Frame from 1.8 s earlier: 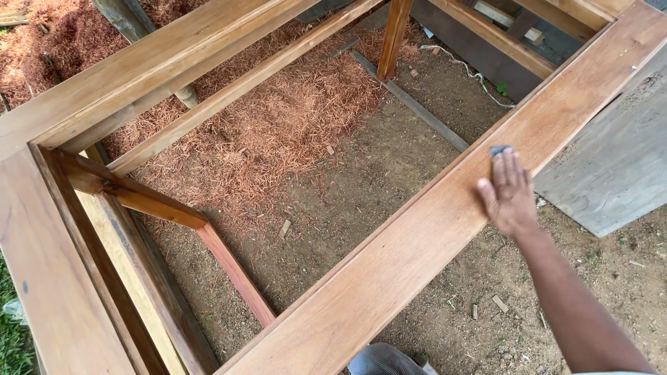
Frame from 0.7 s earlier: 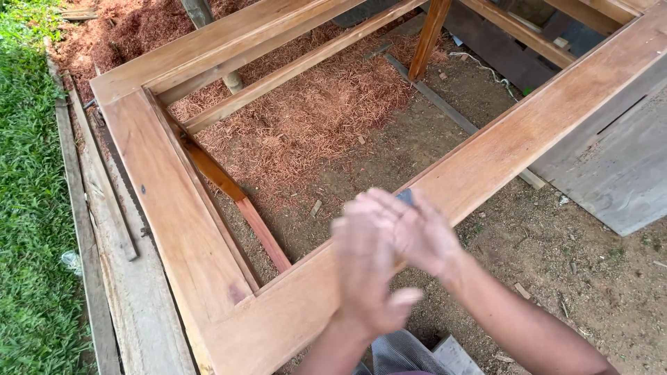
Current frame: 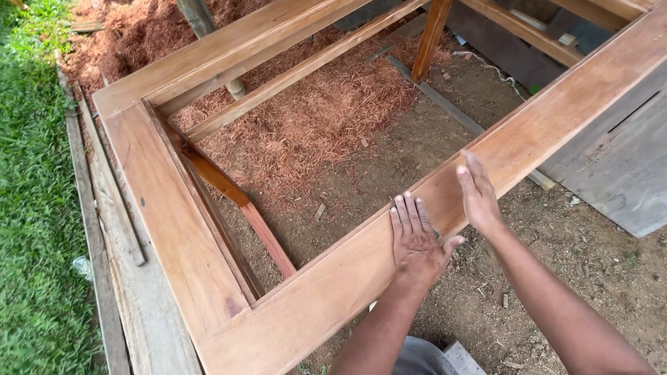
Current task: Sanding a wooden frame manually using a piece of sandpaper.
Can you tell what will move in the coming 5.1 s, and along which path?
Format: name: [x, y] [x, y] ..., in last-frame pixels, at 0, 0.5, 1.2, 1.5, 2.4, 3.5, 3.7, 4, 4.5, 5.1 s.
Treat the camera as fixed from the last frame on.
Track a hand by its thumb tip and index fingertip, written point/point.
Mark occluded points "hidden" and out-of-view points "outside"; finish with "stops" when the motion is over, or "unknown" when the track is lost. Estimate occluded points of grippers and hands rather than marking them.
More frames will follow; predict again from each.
small dark gray sandpaper piece: [419, 221] [271, 330] [239, 363] [307, 317] [204, 291] outside outside outside [262, 366] [252, 349]
left hand: [461, 237]/[417, 199] [314, 326]/[265, 299] [287, 339]/[226, 326] [355, 323]/[297, 290] [240, 286]/[196, 258] [303, 374]/[239, 348] outside/[237, 374] outside [293, 362]/[253, 343] outside/[256, 351]
right hand: [461, 167]/[465, 151] [426, 177]/[435, 159] [449, 172]/[454, 169] [417, 180]/[430, 171] [421, 181]/[429, 176] unknown

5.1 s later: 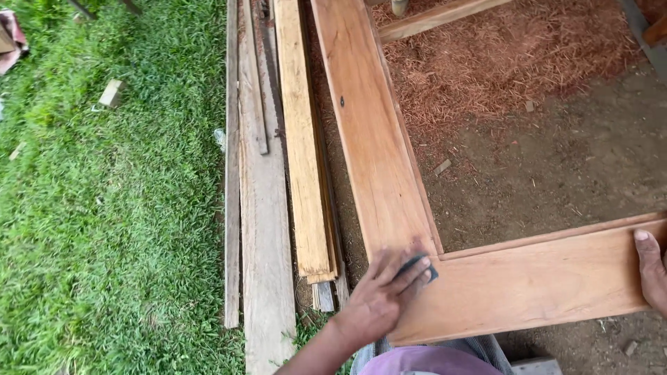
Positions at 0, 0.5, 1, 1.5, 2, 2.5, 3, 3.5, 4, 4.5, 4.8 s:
small dark gray sandpaper piece: [419, 269] [377, 162] [377, 150] [381, 205] [392, 241] [394, 135] [380, 97] [431, 250] [428, 289] [438, 309] [524, 280]
left hand: [403, 297]/[427, 273] [387, 196]/[379, 161] [393, 216]/[391, 159] [365, 267]/[378, 211] [367, 304]/[393, 246] [393, 190]/[398, 134] [394, 144]/[385, 93] [416, 323]/[433, 255] [419, 365]/[427, 291] outside/[448, 314] [535, 358]/[535, 284]
right hand: [639, 233]/[640, 234] [629, 230]/[654, 221] [629, 219]/[656, 205] [649, 233]/[663, 223] [651, 241]/[662, 233] [641, 228]/outside [636, 229]/[666, 210] [626, 224]/[659, 207] [616, 219]/[647, 202] [613, 213]/[643, 195] [608, 209]/[640, 189]

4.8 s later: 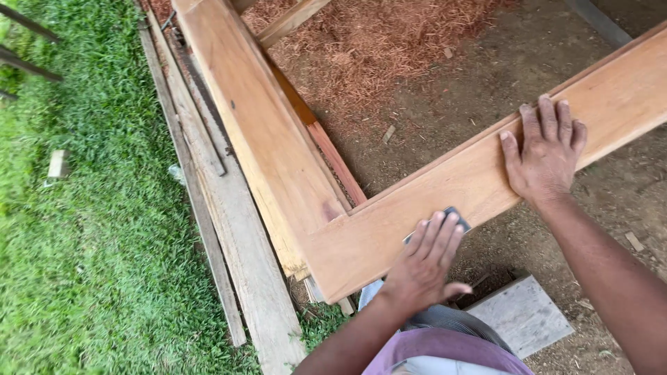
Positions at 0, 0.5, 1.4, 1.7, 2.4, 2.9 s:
small dark gray sandpaper piece: [446, 224] [355, 230] [638, 102] [508, 130] [543, 116] [635, 110]
left hand: [471, 292]/[456, 225] [418, 262]/[360, 223] [364, 253]/[336, 223] [368, 254]/[335, 228] [365, 252]/[334, 227] [360, 253]/[331, 229]
right hand: [503, 135]/[528, 107] [507, 136]/[533, 110] [579, 120]/[600, 80] [451, 174]/[470, 130] [476, 149]/[503, 104] [563, 130]/[582, 99]

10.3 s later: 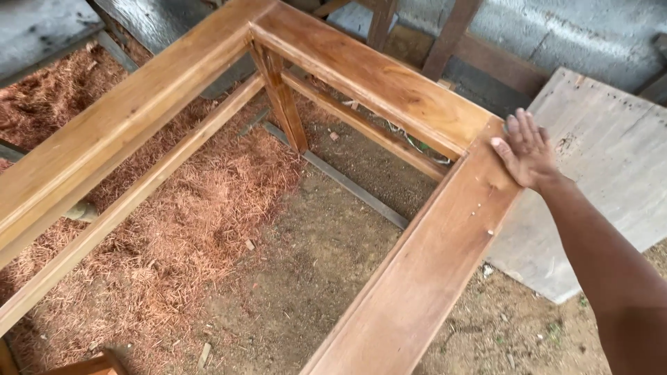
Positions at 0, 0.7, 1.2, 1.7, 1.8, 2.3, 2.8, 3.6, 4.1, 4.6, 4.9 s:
small dark gray sandpaper piece: [516, 129] hidden hidden hidden hidden outside outside hidden hidden hidden outside
right hand: [483, 150]/[501, 115] [463, 209]/[464, 178] outside/[303, 359] [389, 286]/[418, 245] [343, 358]/[364, 294] [420, 311]/[359, 303] [457, 312]/[400, 272] [466, 225]/[455, 210] [429, 272]/[406, 237] [433, 227]/[434, 187] [417, 296]/[399, 256]

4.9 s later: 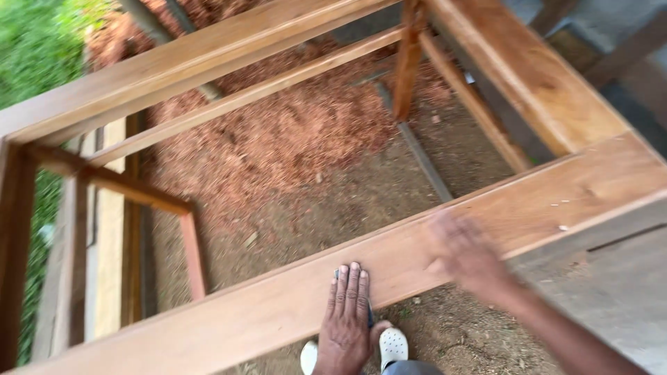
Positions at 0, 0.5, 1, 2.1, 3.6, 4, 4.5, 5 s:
small dark gray sandpaper piece: [354, 292] [234, 342] outside [124, 360] [280, 293] [244, 316] [385, 244] [407, 265]
left hand: [389, 322]/[355, 275] [252, 373]/[238, 339] outside [199, 341]/[144, 340] [362, 313]/[304, 281] [338, 321]/[277, 296] [450, 290]/[398, 241] [472, 308]/[421, 251]
right hand: [438, 257]/[440, 218] [363, 276]/[373, 231] [305, 294]/[305, 252] [437, 208]/[449, 187] [439, 208]/[443, 183] [448, 204]/[450, 191] [446, 204]/[445, 190] [446, 207]/[446, 196]

